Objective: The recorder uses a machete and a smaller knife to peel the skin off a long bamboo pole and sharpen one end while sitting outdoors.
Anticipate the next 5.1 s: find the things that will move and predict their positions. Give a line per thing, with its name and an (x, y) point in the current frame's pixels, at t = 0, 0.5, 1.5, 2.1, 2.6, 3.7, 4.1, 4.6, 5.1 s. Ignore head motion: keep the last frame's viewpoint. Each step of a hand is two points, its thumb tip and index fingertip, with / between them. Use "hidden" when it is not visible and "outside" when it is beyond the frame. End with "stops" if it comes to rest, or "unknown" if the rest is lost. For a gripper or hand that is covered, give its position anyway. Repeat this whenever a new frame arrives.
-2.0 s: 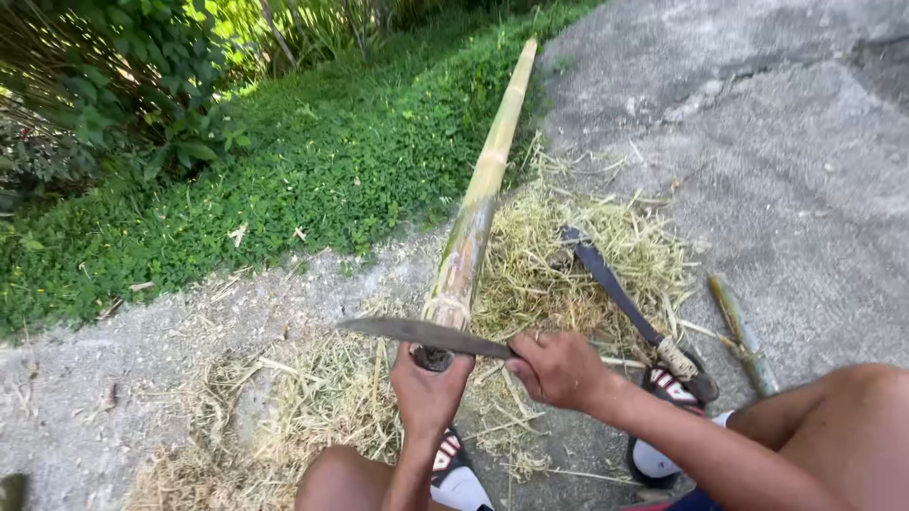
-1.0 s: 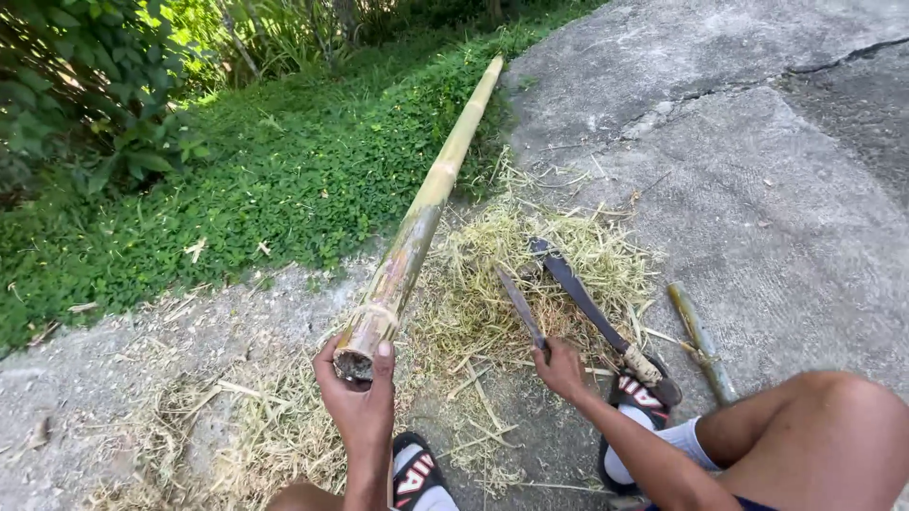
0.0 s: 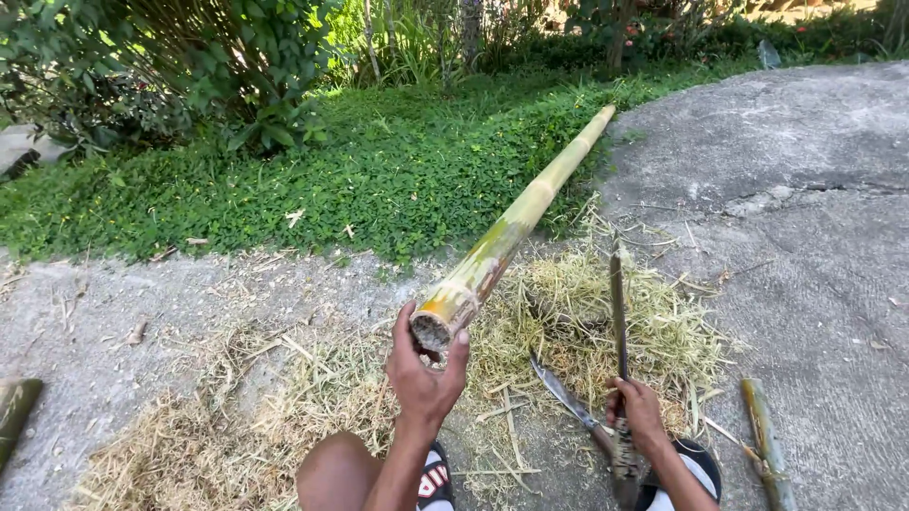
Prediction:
long bamboo pole: (520, 220) (533, 229) (550, 229) stops
large dark machete: (622, 362) (546, 363) (528, 338) (546, 334) (539, 356) (555, 338) (573, 309) (556, 322) (557, 313)
left hand: (461, 335)/(413, 303) (494, 350)/(451, 313) (505, 364)/(465, 317) (520, 354)/(478, 308) (522, 371)/(492, 338) (511, 360)/(475, 317) (516, 365)/(475, 320) (510, 360)/(466, 331) (510, 353)/(465, 323)
right hand: (620, 381)/(607, 388) (584, 373)/(576, 397) (557, 380)/(572, 376) (557, 372)/(569, 371) (561, 375)/(577, 383) (564, 376)/(581, 383) (566, 362)/(583, 376) (558, 372)/(571, 383) (561, 363)/(573, 376)

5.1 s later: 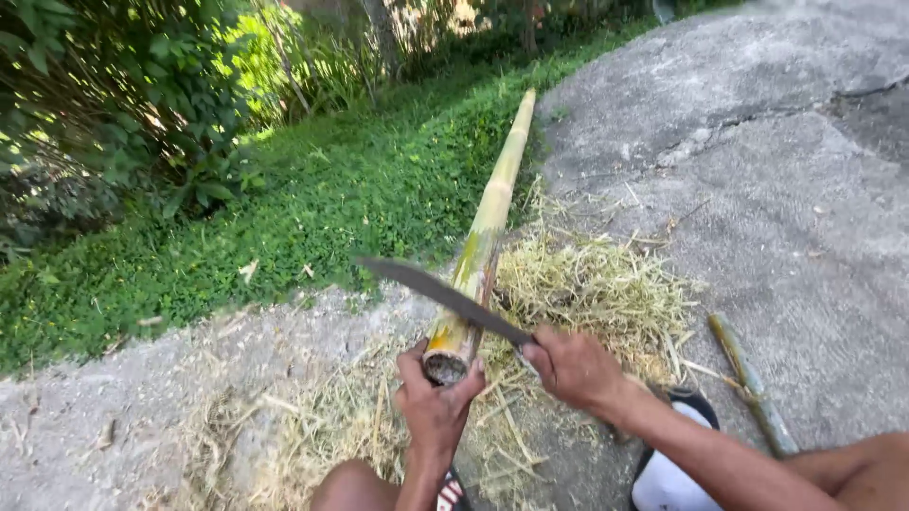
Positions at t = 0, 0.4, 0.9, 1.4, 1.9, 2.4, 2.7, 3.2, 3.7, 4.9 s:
large dark machete: (487, 319) (488, 346) (487, 318) (488, 334) (492, 327) (477, 347) (475, 332) (477, 324) (478, 316) (487, 335)
left hand: (478, 359)/(430, 340) (479, 366)/(435, 353) (473, 362)/(428, 353) (475, 365)/(433, 356) (472, 363)/(428, 347) (473, 371)/(428, 355) (469, 363)/(424, 358) (433, 349)/(421, 337) (429, 370)/(426, 348) (437, 374)/(439, 349)
right hand: (531, 354)/(547, 362) (525, 361)/(542, 363) (525, 346)/(542, 350) (528, 354)/(547, 357) (528, 345)/(548, 352) (526, 364)/(540, 367) (520, 360)/(537, 367) (519, 359)/(536, 361) (519, 366)/(530, 385) (516, 366)/(537, 373)

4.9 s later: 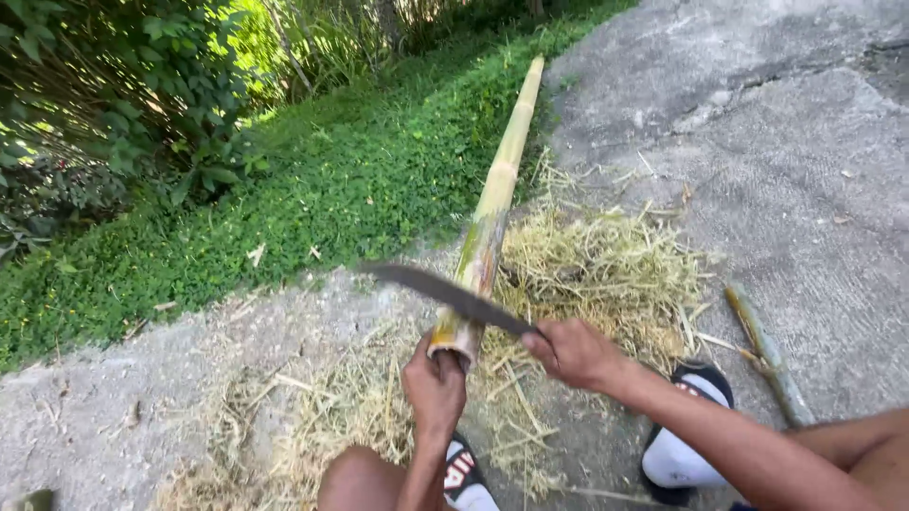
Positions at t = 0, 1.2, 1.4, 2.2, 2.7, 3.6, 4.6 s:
large dark machete: (490, 312) (460, 346) (476, 287) (472, 317) (480, 304) (486, 288) (454, 355)
left hand: (440, 353)/(442, 327) (429, 347)/(446, 342) (436, 348)/(447, 340) (431, 348)/(444, 340) (431, 358)/(429, 333) (436, 358)/(441, 341) (427, 352)/(445, 364)
right hand: (520, 343)/(542, 348) (506, 367)/(533, 365) (517, 342)/(532, 358) (508, 351)/(527, 361) (511, 336)/(530, 350) (515, 329)/(535, 353) (499, 363)/(521, 371)

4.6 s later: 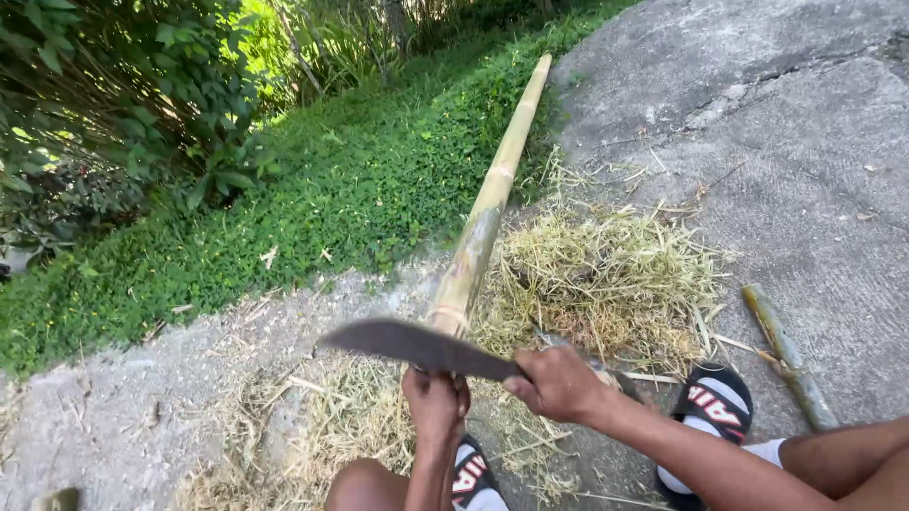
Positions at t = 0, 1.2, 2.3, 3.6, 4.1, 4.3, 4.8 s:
large dark machete: (466, 359) (465, 360) (459, 363) (484, 315) (465, 373) (481, 317) (479, 343)
left hand: (438, 356)/(457, 368) (431, 356)/(454, 362) (421, 355)/(451, 375) (450, 364)/(469, 366) (448, 361)/(462, 374) (448, 362)/(468, 365) (450, 364)/(476, 366)
right hand: (511, 368)/(533, 376) (511, 367)/(523, 372) (504, 379)/(526, 376) (512, 354)/(533, 369) (515, 378)/(528, 379) (514, 346)/(528, 365) (516, 377)/(540, 380)

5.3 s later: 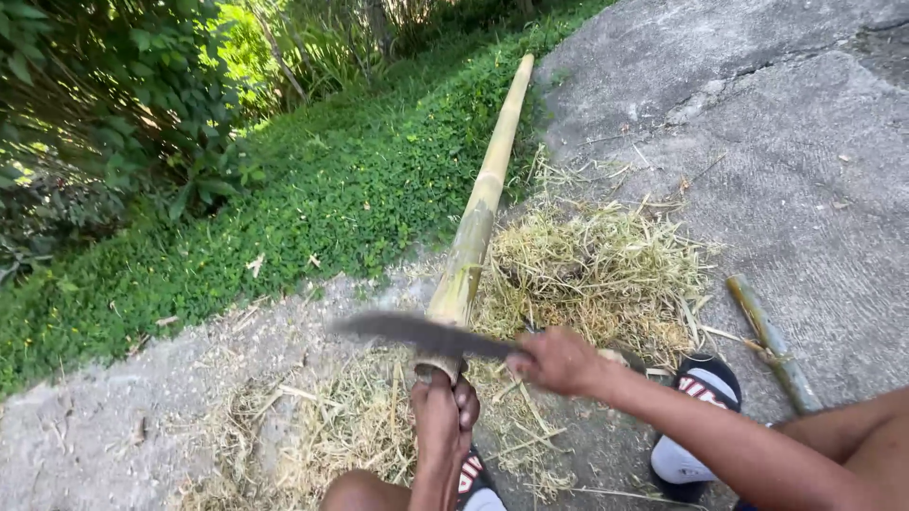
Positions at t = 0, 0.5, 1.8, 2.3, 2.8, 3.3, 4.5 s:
long bamboo pole: (479, 213) (479, 209) (484, 222) (488, 221) (499, 217) stops
large dark machete: (473, 343) (482, 306) (523, 313) (476, 370) (499, 354) (504, 356) (503, 345)
left hand: (441, 361)/(469, 368) (442, 365)/(463, 372) (460, 363)/(478, 377) (473, 377)/(482, 384) (480, 367)/(498, 398) (476, 373)/(495, 382) (472, 363)/(491, 389)
right hand: (506, 353)/(528, 358) (516, 328)/(531, 346) (577, 359)/(566, 376) (522, 393)/(535, 386) (538, 372)/(552, 358) (548, 366)/(563, 368) (543, 353)/(560, 356)

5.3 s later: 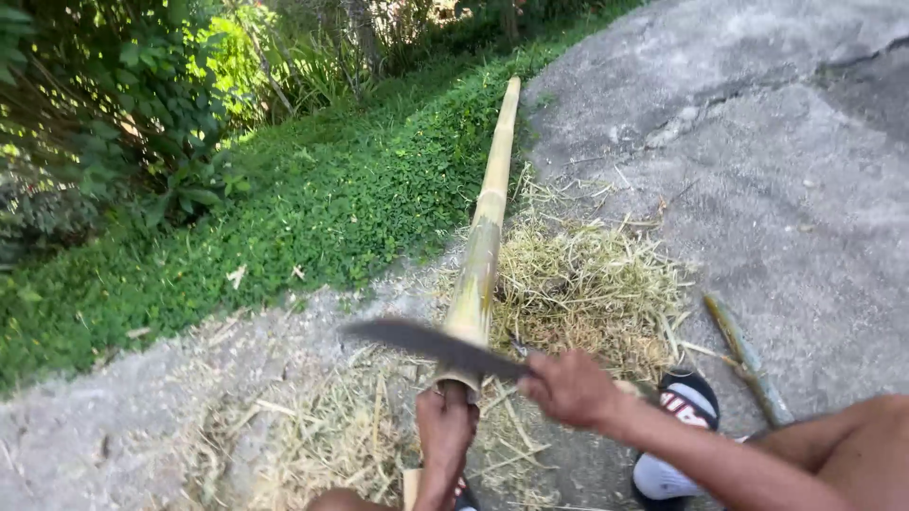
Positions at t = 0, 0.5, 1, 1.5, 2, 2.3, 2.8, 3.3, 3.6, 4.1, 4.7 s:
large dark machete: (480, 361) (485, 320) (478, 360) (475, 357) (471, 373) (471, 369) (469, 375) (473, 353) (470, 332) (466, 349) (483, 330)
left hand: (457, 377)/(475, 398) (458, 366)/(476, 393) (455, 362)/(468, 398) (451, 367)/(475, 375) (454, 361)/(480, 377) (464, 370)/(481, 385) (453, 365)/(468, 385) (449, 368)/(469, 386) (453, 372)/(470, 373) (446, 359)/(465, 376) (456, 365)/(471, 373)
right hand: (517, 366)/(533, 369) (525, 364)/(540, 372) (512, 386)/(530, 379) (514, 362)/(525, 364) (520, 383)/(537, 384) (518, 377)/(539, 377) (516, 380)/(538, 379) (521, 364)/(537, 363) (516, 350)/(530, 358) (505, 372)/(524, 368) (513, 350)/(528, 356)

